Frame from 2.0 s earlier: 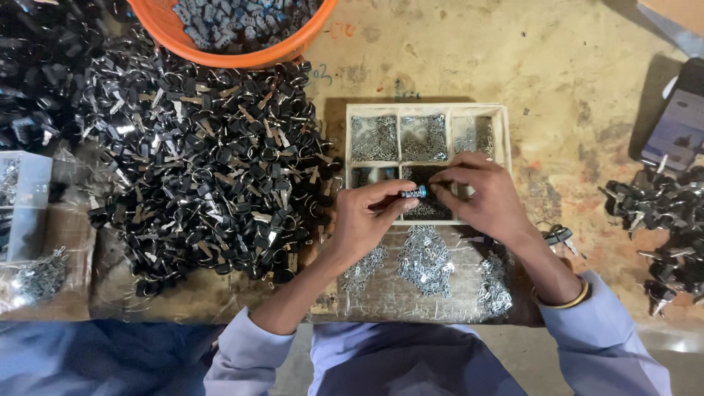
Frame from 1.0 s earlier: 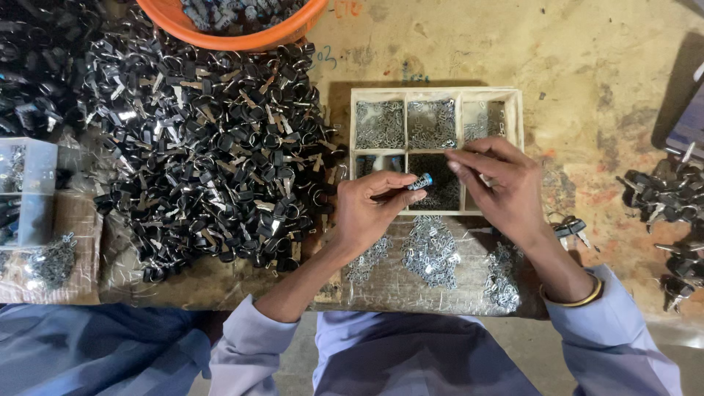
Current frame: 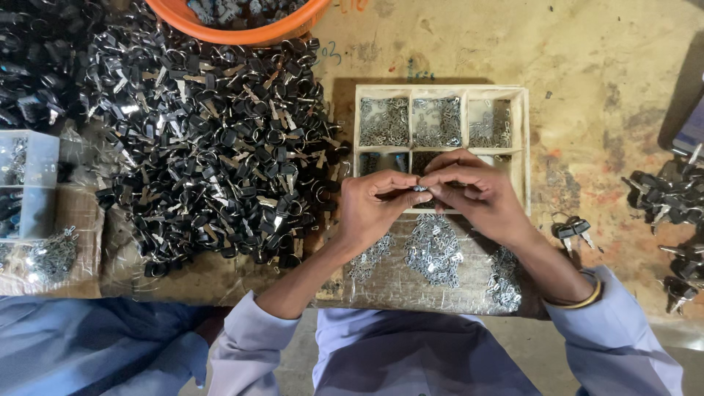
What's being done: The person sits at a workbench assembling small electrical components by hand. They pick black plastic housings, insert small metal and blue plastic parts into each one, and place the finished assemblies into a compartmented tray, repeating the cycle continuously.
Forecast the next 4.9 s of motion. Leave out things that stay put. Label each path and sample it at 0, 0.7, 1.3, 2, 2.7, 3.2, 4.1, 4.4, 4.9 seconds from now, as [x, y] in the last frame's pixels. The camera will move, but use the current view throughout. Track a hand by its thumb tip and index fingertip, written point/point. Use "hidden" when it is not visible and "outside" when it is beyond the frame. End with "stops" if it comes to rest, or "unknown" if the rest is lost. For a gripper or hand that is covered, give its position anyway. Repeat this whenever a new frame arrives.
right hand: [437, 189]/[427, 182] [446, 176]/[447, 169] [430, 187]/[425, 178] [437, 194]/[429, 183] [438, 188]/[432, 177] [439, 197]/[428, 180] [439, 185]/[437, 174] [439, 190]/[436, 180] [467, 185]/[437, 155]

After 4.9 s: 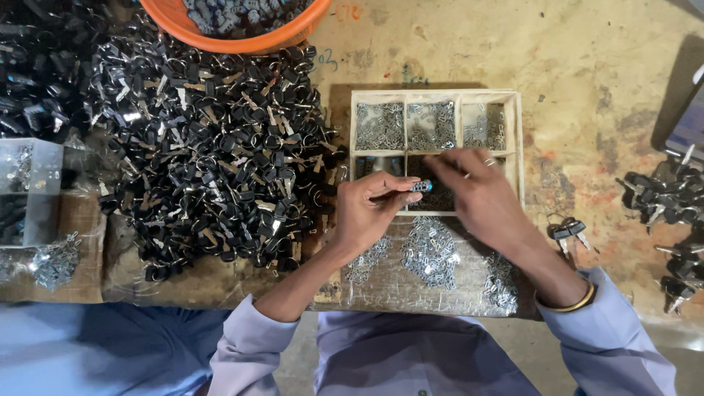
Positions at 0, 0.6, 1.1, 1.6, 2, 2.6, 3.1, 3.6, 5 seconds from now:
small lock cylinder with blue end: [421, 187] [419, 185] [408, 226] [402, 311] [405, 318] [403, 314] [408, 308] [412, 306] [403, 303]
left hand: [410, 193]/[411, 188] [412, 191]/[410, 184] [399, 234]/[395, 223] [399, 323]/[395, 305] [404, 326]/[400, 310] [401, 324]/[396, 309] [407, 318]/[400, 305] [407, 317]/[403, 309] [399, 314]/[395, 300]
right hand: [462, 186]/[431, 157] [486, 185]/[489, 177] [491, 257]/[498, 248] [468, 312]/[488, 275] [467, 283]/[479, 251] [471, 334]/[461, 323] [435, 315]/[435, 304] [423, 316]/[429, 309] [415, 314]/[423, 303]

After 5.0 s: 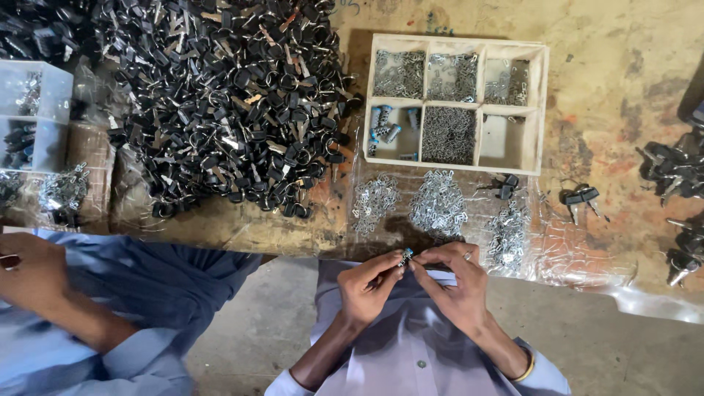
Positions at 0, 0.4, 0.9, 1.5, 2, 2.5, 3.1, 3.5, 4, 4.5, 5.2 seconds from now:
small lock cylinder with blue end: [405, 257] [382, 257] [386, 258] [415, 259] [414, 262] [411, 261] [414, 261] stops
left hand: [399, 268]/[397, 254] [377, 270]/[373, 256] [384, 270]/[379, 254] [409, 271]/[407, 253] stops
right hand: [416, 267]/[425, 255] [409, 246]/[402, 221] [431, 286]/[416, 273] [429, 269]/[441, 257] [435, 279]/[442, 256] [437, 283]/[435, 271] [422, 273]/[430, 260] [474, 249]/[481, 234] [462, 269]/[484, 243] [472, 295]/[462, 280] [425, 275]/[432, 269]

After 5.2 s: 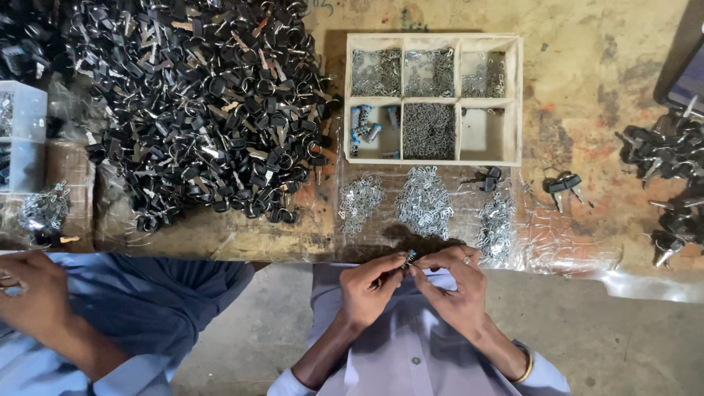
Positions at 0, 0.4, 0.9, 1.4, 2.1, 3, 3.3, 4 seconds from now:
small lock cylinder with blue end: [409, 259] [410, 259] [406, 256] [409, 254] [410, 281] [393, 263] [394, 264] [395, 271]
pair of black-headed keys on a ring: [487, 178] [487, 178] [487, 178] [487, 178] [487, 178] [487, 178] [487, 178] [484, 196]
left hand: [399, 271]/[399, 254] [405, 271]/[399, 258] [402, 267]/[400, 252] [400, 267]/[401, 253] [407, 282]/[413, 274] [397, 271]/[389, 249] [398, 271]/[394, 254] [389, 271]/[372, 269]
right hand: [416, 272]/[423, 265] [451, 264]/[467, 242] [429, 274]/[431, 261] [417, 265]/[432, 249] [474, 228]/[493, 205] [497, 228]/[534, 192] [496, 239]/[520, 205] [480, 207]/[494, 188]

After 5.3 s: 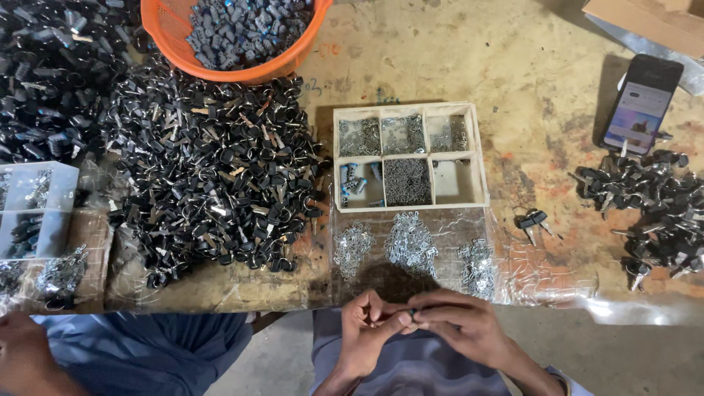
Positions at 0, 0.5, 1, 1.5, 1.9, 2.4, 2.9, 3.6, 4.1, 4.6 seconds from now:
pair of black-headed keys on a ring: [532, 221] [532, 221] [532, 221] [532, 221] [535, 226] [563, 225] [459, 221] hidden hidden hidden
small lock cylinder with blue end: hidden hidden hidden hidden hidden hidden hidden [385, 183] [395, 176] [399, 175]
left hand: [403, 314]/[378, 318] [396, 312]/[371, 314] [411, 320]/[383, 319] [424, 347]/[414, 333] [364, 241]/[362, 231] [366, 185]/[370, 166] [369, 180]/[372, 168] [379, 194]/[386, 178] [393, 185]/[394, 171] [393, 186]/[393, 170]
right hand: [426, 325]/[424, 316] [438, 316]/[433, 305] [438, 333]/[427, 324] [535, 214]/[535, 204] [546, 231]/[549, 217] [556, 222]/[566, 226] [459, 230]/[464, 216] [422, 196]/[429, 186] [415, 176]/[416, 170] [416, 171]/[409, 163]

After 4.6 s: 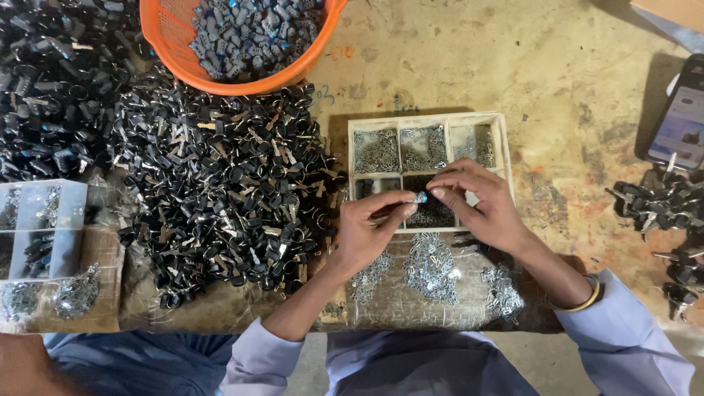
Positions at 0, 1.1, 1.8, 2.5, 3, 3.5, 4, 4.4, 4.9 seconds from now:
left hand: [412, 209]/[412, 192] [408, 210]/[408, 198] [412, 215]/[412, 203] stops
right hand: [438, 195]/[430, 186] [435, 192]/[439, 184] [428, 204]/[424, 196] [427, 209]/[420, 201] [430, 206]/[433, 173] [434, 205]/[429, 169] [437, 199]/[434, 190] [433, 202]/[431, 192] [433, 207]/[428, 197]

